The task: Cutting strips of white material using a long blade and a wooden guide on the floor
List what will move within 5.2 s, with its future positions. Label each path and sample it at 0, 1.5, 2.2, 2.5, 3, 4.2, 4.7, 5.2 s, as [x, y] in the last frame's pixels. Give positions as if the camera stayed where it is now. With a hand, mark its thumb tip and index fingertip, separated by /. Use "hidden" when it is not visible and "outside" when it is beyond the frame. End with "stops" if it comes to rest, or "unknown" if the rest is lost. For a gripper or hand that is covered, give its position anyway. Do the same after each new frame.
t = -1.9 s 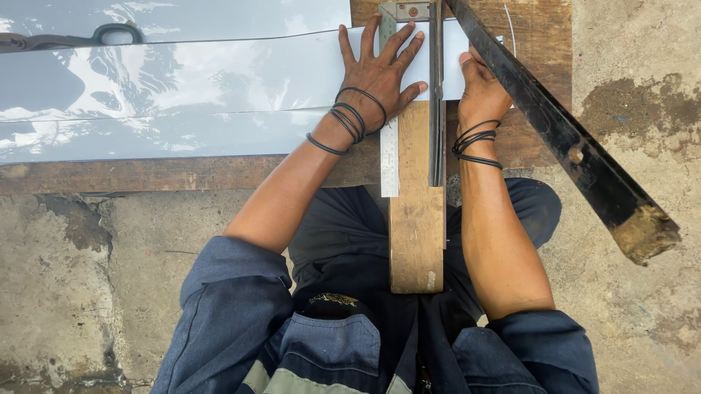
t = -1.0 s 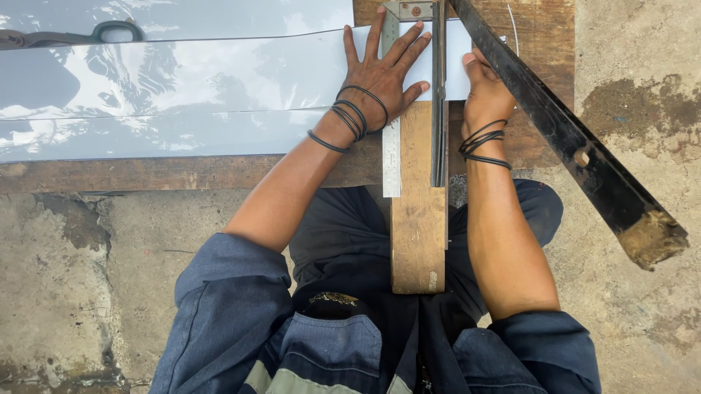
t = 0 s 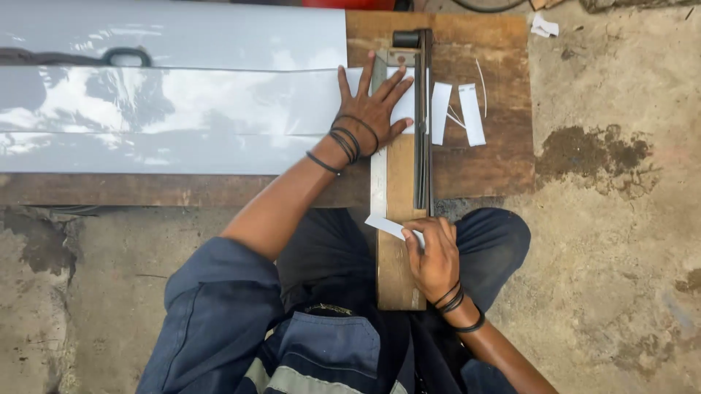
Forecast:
long black cutter blade: [429, 164] [507, 150] stops
long glossy white sheet: [203, 102] [220, 104] [221, 103] [229, 100] [227, 102] [230, 100] [228, 101] [224, 104]
small white template strip: [394, 229] [437, 106] [469, 68] [439, 102] [440, 106] [439, 104] [436, 103] [521, 68]
right hand: [406, 236]/[411, 229] [446, 110]/[448, 106] [471, 90]/[477, 88] [450, 111]/[452, 105] [445, 112]/[450, 106] [443, 108]/[451, 105] [446, 110]/[449, 103] [541, 66]/[535, 72]

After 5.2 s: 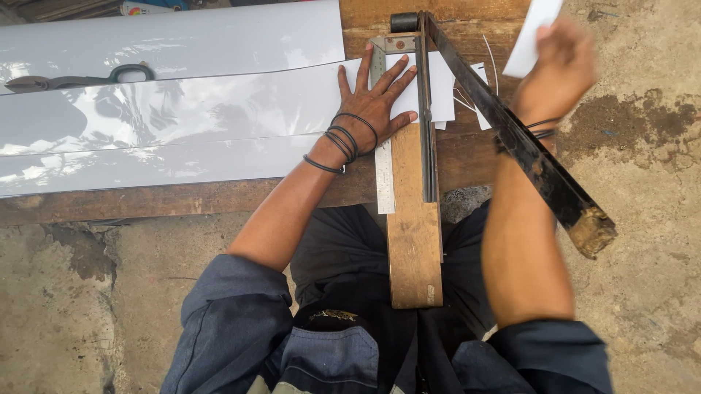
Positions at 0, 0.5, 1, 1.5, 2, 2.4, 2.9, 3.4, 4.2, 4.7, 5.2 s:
long black cutter blade: [513, 136] [444, 145] [491, 163] [515, 139] [515, 139] [515, 139] [515, 139] [515, 139] [509, 128] [441, 151] [524, 138]
long glossy white sheet: [215, 107] [223, 101] [217, 106] [216, 106] [228, 98] [235, 97] [233, 101] [230, 103] [238, 106] [225, 108] [223, 105]
small white template strip: [532, 35] [403, 186] [444, 77] [455, 98] [446, 81] [449, 82] [444, 84] [443, 84] [463, 51] [410, 181] [532, 37]
right hand: [556, 30]/[549, 38] [416, 189]/[419, 179] [478, 97]/[480, 77] [475, 87]/[474, 85] [455, 92]/[459, 86] [451, 91]/[459, 88] [452, 93]/[456, 87] [452, 93]/[458, 86] [497, 21]/[494, 27] [421, 183]/[428, 177] outside

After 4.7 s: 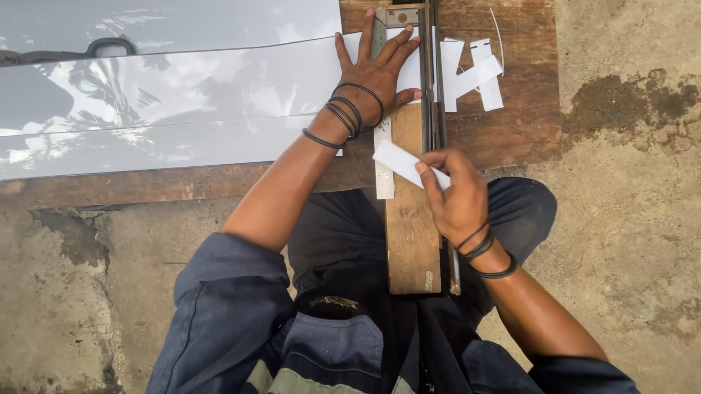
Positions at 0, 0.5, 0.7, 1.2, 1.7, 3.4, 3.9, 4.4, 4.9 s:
long black cutter blade: [444, 134] [538, 119] [538, 119] [538, 119] [538, 119] [538, 119] [521, 105] [439, 132] [528, 120]
long glossy white sheet: [212, 84] [210, 81] [211, 77] [232, 81] [236, 79] [231, 83] [228, 84] [214, 84] [211, 87]
small white template strip: [410, 165] [547, 7] [456, 64] [450, 61] [453, 62] [450, 62] [488, 16] [413, 156] [510, 16]
right hand: [422, 167]/[429, 161] outside [470, 65]/[470, 63] [459, 72]/[466, 61] [456, 68]/[465, 64] [461, 69]/[464, 62] outside [422, 158]/[429, 152] outside

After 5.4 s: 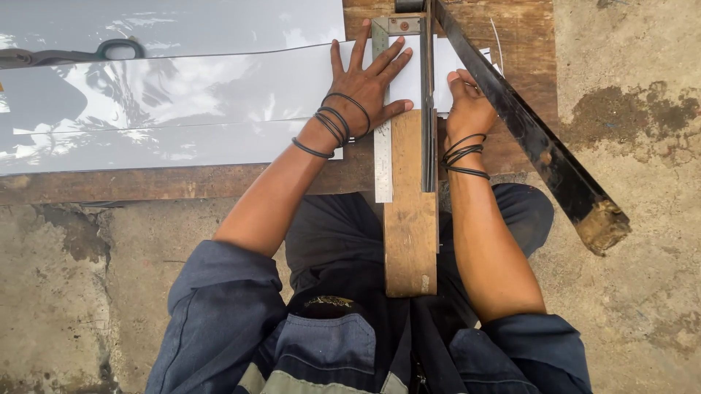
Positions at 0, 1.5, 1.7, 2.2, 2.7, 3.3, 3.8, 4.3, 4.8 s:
long black cutter blade: [526, 129] [526, 129] [526, 129] [526, 129] [521, 129] [442, 143] [521, 127] stops
long glossy white sheet: [230, 90] [243, 86] [245, 87] [242, 88] [238, 93] [227, 90] [226, 90] [239, 87] [246, 85]
small white template strip: [446, 72] [446, 69] [447, 70] [444, 69] [481, 21] [402, 188] [506, 39] [442, 70] [448, 67]
left hand: [412, 104]/[407, 50] [419, 88]/[408, 52] [414, 96]/[410, 48] [415, 96]/[410, 49] [416, 100]/[413, 49] [417, 100]/[413, 48] [418, 99]/[404, 50] [417, 95]/[414, 48] [409, 100]/[407, 50]
right hand: [452, 80]/[460, 73] [454, 79]/[461, 70] [454, 78]/[461, 70] [454, 76]/[459, 69] outside/[489, 17] [418, 189]/[418, 173] [534, 31]/[528, 29] [452, 77]/[457, 69] [443, 78]/[457, 72]

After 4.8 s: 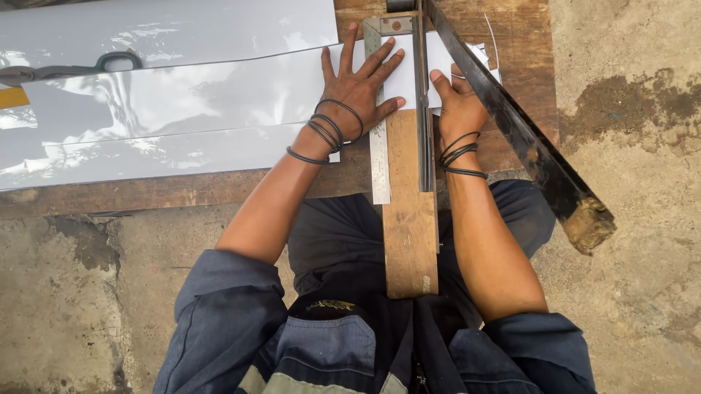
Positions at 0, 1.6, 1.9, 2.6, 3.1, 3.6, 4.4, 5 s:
long black cutter blade: [513, 125] [479, 122] [427, 140] [514, 129] stops
long glossy white sheet: [239, 94] [236, 97] [223, 94] [224, 103] [238, 93] [245, 93] [250, 95] [242, 94]
small white template strip: [440, 66] [446, 32] [388, 178] [549, 22] [438, 65] [441, 64] [439, 66] hidden
left hand: [403, 101]/[399, 51] [413, 101]/[409, 49] [414, 102]/[408, 47] [413, 103]/[407, 52] [420, 98]/[405, 46] [402, 93]/[398, 47] [415, 91]/[407, 47] [410, 89]/[408, 47]
right hand: [436, 77]/[450, 71] [468, 2]/outside [401, 183]/[408, 173] outside [450, 78]/[456, 68] [442, 75]/[453, 69] [446, 75]/[453, 67] outside

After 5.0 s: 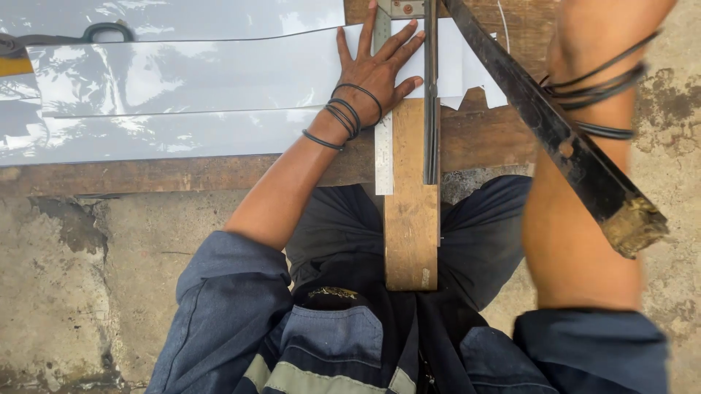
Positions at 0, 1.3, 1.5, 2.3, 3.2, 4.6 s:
long black cutter blade: [545, 120] [545, 120] [545, 120] [545, 120] [545, 120] [523, 114]
long glossy white sheet: [245, 74] [240, 78] [248, 76] [255, 75] [252, 77] [233, 94]
small white template strip: hidden [467, 61] [454, 64] [455, 61] [449, 60] outside
left hand: [420, 79]/[421, 35] [408, 92]/[408, 38] [413, 92]/[410, 40] [413, 88]/[414, 37] [420, 86]/[421, 35] [411, 102]/[412, 45]
right hand: outside [480, 64]/[481, 58] [464, 74]/[465, 67] [452, 72]/[470, 65] [459, 70]/[465, 62] outside

